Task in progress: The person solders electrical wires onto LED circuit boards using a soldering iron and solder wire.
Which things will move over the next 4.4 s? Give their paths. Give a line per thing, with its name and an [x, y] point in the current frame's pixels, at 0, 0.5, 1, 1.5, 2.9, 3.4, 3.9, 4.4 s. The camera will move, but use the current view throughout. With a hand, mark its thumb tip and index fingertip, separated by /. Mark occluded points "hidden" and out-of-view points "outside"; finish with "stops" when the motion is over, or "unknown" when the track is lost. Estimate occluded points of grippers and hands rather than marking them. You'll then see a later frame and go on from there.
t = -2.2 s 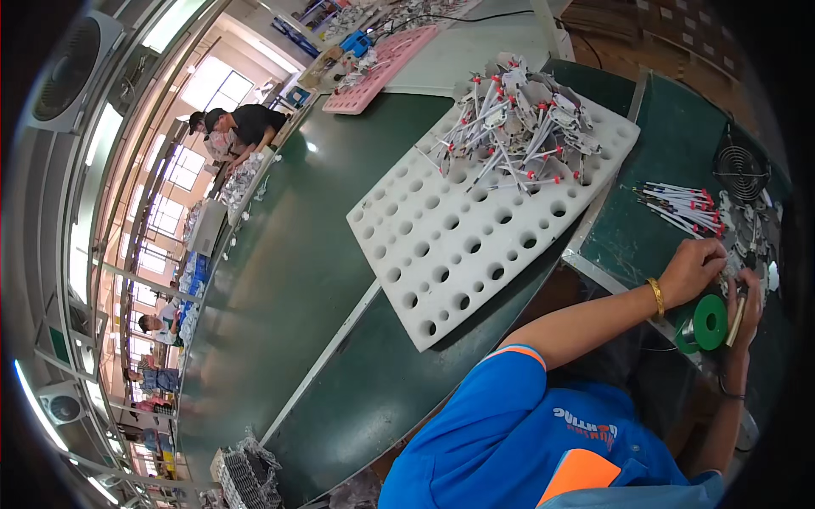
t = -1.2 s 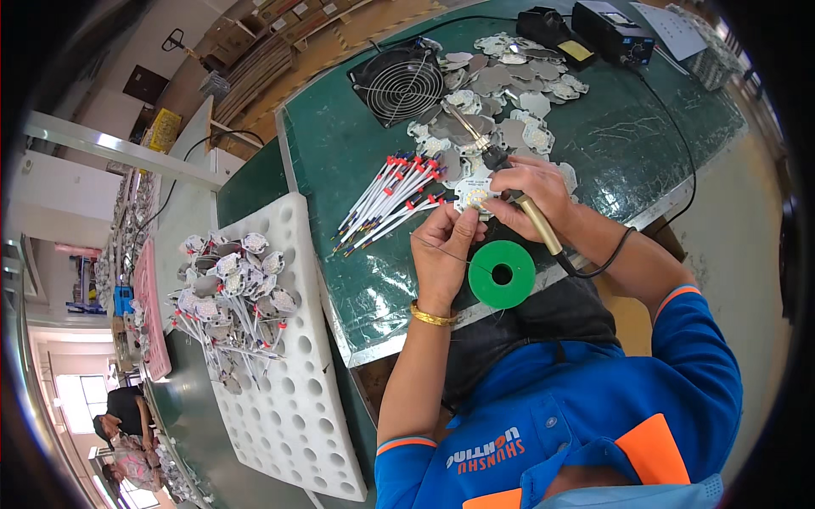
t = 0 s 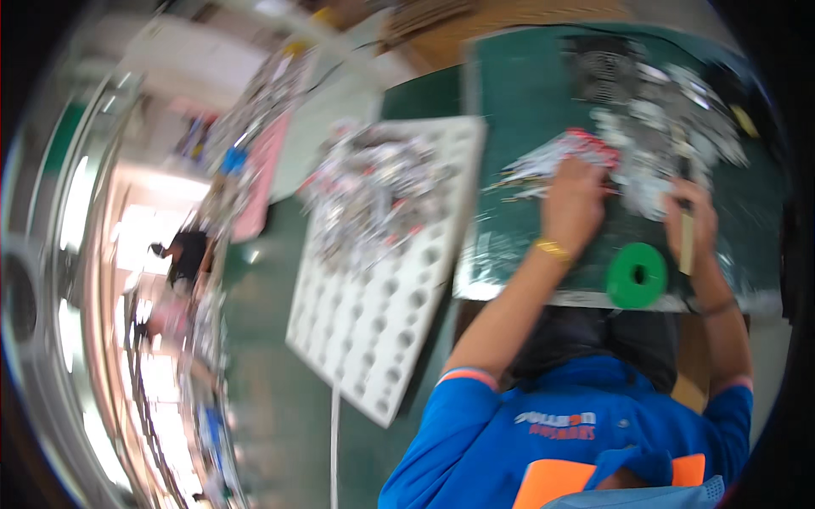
soldering iron with gold handle: [685, 204] [701, 198] [708, 209] [705, 224] [691, 194] [686, 203] [692, 191] [677, 199]
white LED circuit board: [652, 200] [669, 172] [676, 179] [666, 191] [663, 190] [658, 197] [665, 189] [656, 197]
white wire with red collar: hidden hidden hidden hidden [630, 179] [631, 187] [623, 193] [619, 204]
left hand: [603, 187]/[599, 180] [645, 202]/[640, 188] [645, 189]/[645, 186] [644, 175]/[645, 173] [639, 181]/[638, 175] [638, 188]/[638, 188] [632, 200]/[630, 192] [628, 209]/[630, 202]
right hand: [670, 200]/[674, 189] [686, 177]/[685, 163] [694, 184]/[696, 171] [686, 197]/[690, 183] [674, 193]/[681, 186] [667, 199]/[676, 196] [674, 188]/[686, 181] [659, 200]/[670, 189]

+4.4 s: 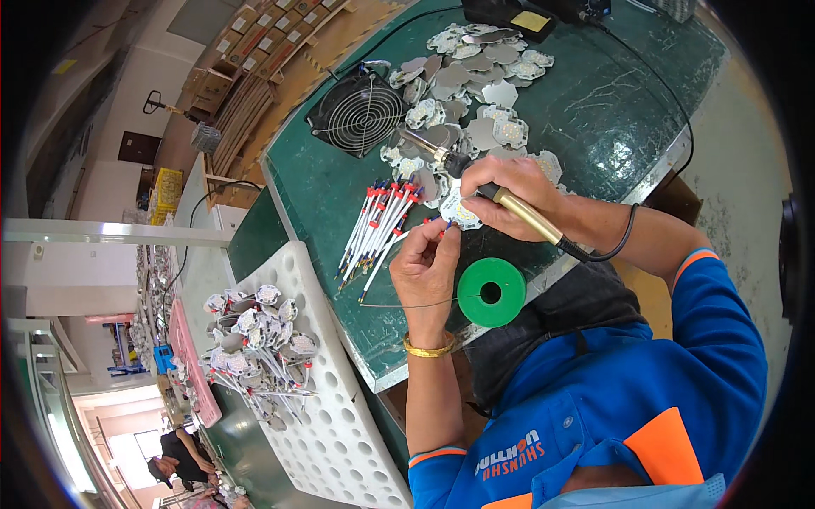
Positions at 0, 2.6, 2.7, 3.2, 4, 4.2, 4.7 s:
soldering iron with gold handle: [485, 187] [540, 291] [537, 290] [536, 241] [469, 230] [473, 230] [546, 287]
white LED circuit board: [461, 206] [371, 242] [371, 242] [404, 235] [433, 244] [435, 242] [412, 261]
white wire with red collar: [439, 234] [370, 288] [372, 287] [398, 271] [417, 258] [420, 259] [388, 284]
left hand: [451, 231]/[450, 222] [376, 284]/[381, 281] [377, 283]/[382, 281] [406, 269]/[409, 267] [422, 266]/[419, 243] [424, 266]/[421, 243] [398, 294]/[385, 269]
right hand: [469, 204]/[468, 188] [532, 291]/[520, 312] [532, 289]/[518, 309] [526, 263]/[513, 251] [448, 244]/[452, 239] [450, 244]/[456, 238] [530, 314]/[525, 289]

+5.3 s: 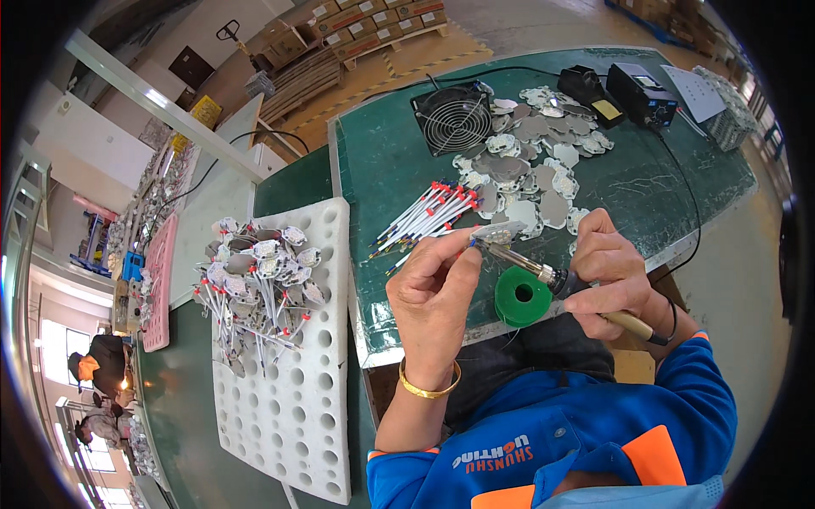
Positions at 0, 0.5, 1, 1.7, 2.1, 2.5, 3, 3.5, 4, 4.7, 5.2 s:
soldering iron with gold handle: [586, 295] [584, 293] [586, 280] [550, 227] [538, 232] [544, 221] [537, 221] [553, 211] [542, 228] [547, 186] [543, 193]
white LED circuit board: [498, 233] [498, 232] [487, 234] [522, 241] [512, 259] [413, 213] [465, 203] [403, 197] [447, 219] [452, 220] [462, 227]
white LED circuit board: hidden hidden hidden hidden hidden hidden [524, 219] [531, 222] [499, 234] [515, 219] [503, 217]
white wire with red collar: [470, 243] [469, 242] [463, 240] [497, 250] [487, 265] [418, 232] [465, 225] [412, 214] [462, 238] [460, 242] [472, 249]
white wire with red collar: hidden hidden hidden [461, 226] [461, 226] [461, 226] [467, 232] [438, 241] [479, 262] [482, 254] [493, 260]
left hand: [472, 256]/[472, 229] [472, 257]/[471, 231] [463, 249]/[465, 232] [493, 252]/[491, 240] [492, 251]/[505, 258] [409, 230]/[433, 235] [474, 238]/[465, 223] [421, 214]/[430, 210] [474, 237]/[480, 231] [481, 244]/[482, 235] [488, 249]/[495, 244]
right hand: [577, 302]/[573, 308] [572, 306]/[567, 307] [580, 285]/[576, 283] [535, 242]/[538, 228] [525, 252]/[527, 232] [529, 230]/[529, 216] [533, 228]/[527, 214] [534, 221]/[543, 207] [511, 244]/[526, 222] [520, 213]/[534, 189] [511, 212]/[531, 191]

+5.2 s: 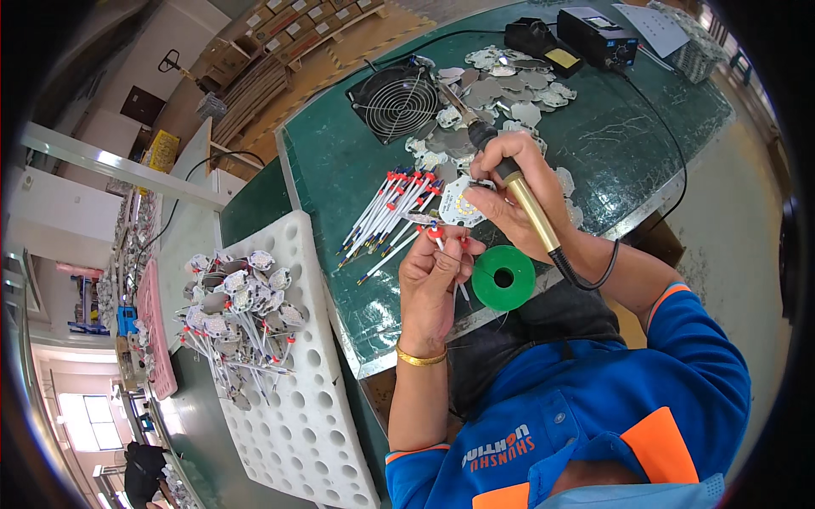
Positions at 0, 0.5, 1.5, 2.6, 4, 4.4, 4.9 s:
soldering iron with gold handle: [504, 165] [504, 169] [516, 162] [583, 220] [573, 286] [582, 260] [504, 205]
white LED circuit board: [423, 219] [423, 222] [400, 220] [364, 252] [370, 260] [380, 240] [406, 236]
white LED circuit board: [463, 202] [464, 206] [467, 193] [424, 211] [431, 214] [434, 208] [478, 228]
white wire with red collar: [438, 241] [439, 244] [424, 238] [397, 259] [404, 266] [409, 251] [431, 250]
white wire with red collar: [462, 251] [460, 254] [450, 241] [408, 253] [415, 256] [421, 246] [453, 245]
left hand: [456, 238]/[463, 230] [455, 241]/[463, 233] [449, 236]/[439, 218] [420, 249]/[420, 249] [425, 251]/[423, 248] [435, 242]/[434, 242] [452, 245]/[450, 227]
right hand: [472, 194]/[490, 166] [472, 196]/[491, 170] [475, 185]/[496, 159] [570, 272]/[559, 223] [559, 289]/[550, 305] [566, 270]/[562, 266] [489, 226]/[488, 210]

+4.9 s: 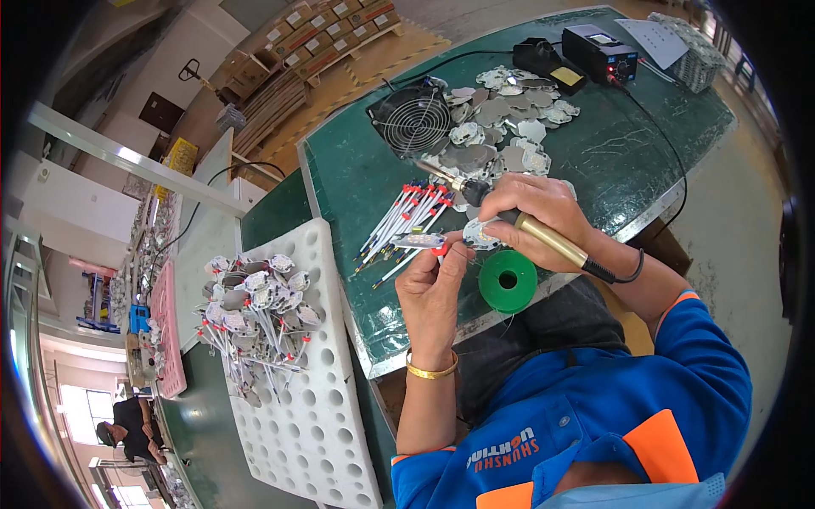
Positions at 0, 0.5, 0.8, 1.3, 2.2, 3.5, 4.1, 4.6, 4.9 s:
soldering iron with gold handle: [506, 211] [516, 229] [540, 226] [585, 293] [559, 267] [506, 222] [533, 199] [518, 208] [513, 208]
white LED circuit board: [418, 241] [421, 240] [405, 248] [400, 263] [401, 245] [420, 237] [363, 248] [387, 227] [342, 261]
white LED circuit board: [483, 233] [480, 233] [473, 233] [475, 240] [470, 231] [483, 256] [360, 270] [372, 251] [344, 284]
white wire with red collar: [441, 253] [442, 253] [429, 259] [423, 283] [423, 257] [438, 254] [387, 264] [401, 246] [369, 267]
white wire with red collar: [460, 247] [460, 248] [447, 247] [449, 254] [443, 243] [457, 264] [394, 279] [394, 255] [371, 280]
white wire with red collar: hidden hidden hidden hidden hidden hidden [426, 242] [422, 235] [392, 252]
left hand: [460, 249]/[458, 233] [462, 249]/[460, 233] [453, 254]/[447, 238] [449, 263]/[441, 243] [445, 253]/[442, 238] [449, 252]/[463, 248] [405, 244]/[412, 242] [425, 238]/[417, 229] [382, 249]/[388, 242]
right hand: [492, 231]/[491, 215] [491, 235]/[501, 227] [516, 247]/[525, 226] [571, 302]/[569, 307] [552, 271]/[541, 270] [488, 246]/[491, 228] [524, 215]/[523, 197] [514, 221]/[508, 200] [513, 219]/[505, 203]

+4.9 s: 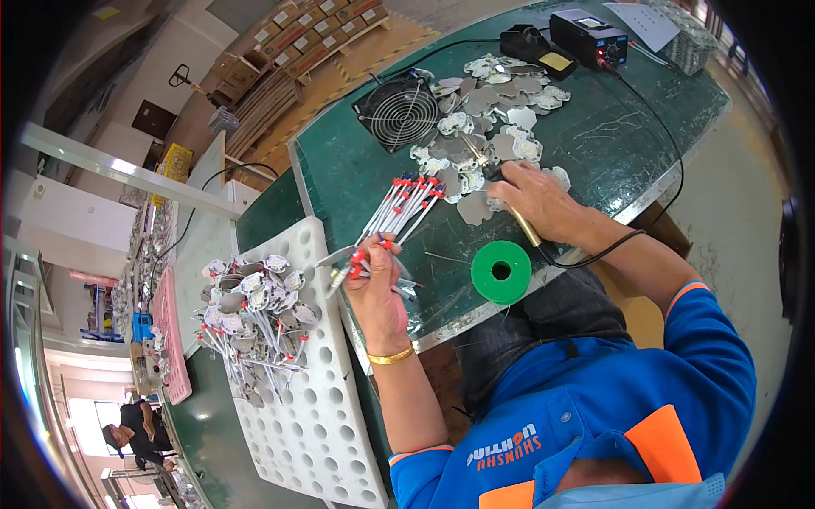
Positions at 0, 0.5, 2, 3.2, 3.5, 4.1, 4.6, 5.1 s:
soldering iron with gold handle: [507, 197] [477, 204] [488, 194] [558, 293] [556, 293] [550, 293] [548, 283] [480, 188]
white LED circuit board: [336, 257] [380, 245] [396, 281] [372, 318] [375, 320] [373, 320] [370, 297] [388, 280]
white LED circuit board: [339, 280] [382, 267] [400, 253] [364, 287] [367, 287] [367, 289] [365, 272] [383, 252]
white LED circuit board: [497, 197] [461, 220] [467, 219] [431, 233] [437, 234] [432, 236] [420, 224] [459, 218]
white wire with red collar: [363, 262] [411, 252] [423, 269] [402, 301] [405, 302] [402, 302] [392, 286] [412, 269]
white wire with red collar: [365, 275] [410, 264] [428, 259] [400, 289] [402, 289] [401, 290] [394, 274] [420, 262]
white wire with red collar: [385, 247] [438, 243] [447, 245] [411, 266] [416, 267] [413, 269] [406, 252] [444, 241]
left hand: [375, 244]/[381, 236] [434, 239]/[438, 232] [457, 242]/[447, 229] [422, 258]/[415, 260] [425, 260]/[418, 261] [424, 261]/[419, 264] [415, 251]/[413, 259] [444, 241]/[442, 235]
right hand: [508, 208]/[498, 193] [479, 222]/[469, 203] [472, 226]/[474, 195] [566, 334]/[540, 301] [566, 334]/[538, 304] [546, 321]/[528, 302] [536, 288]/[525, 290] [471, 218]/[468, 193]

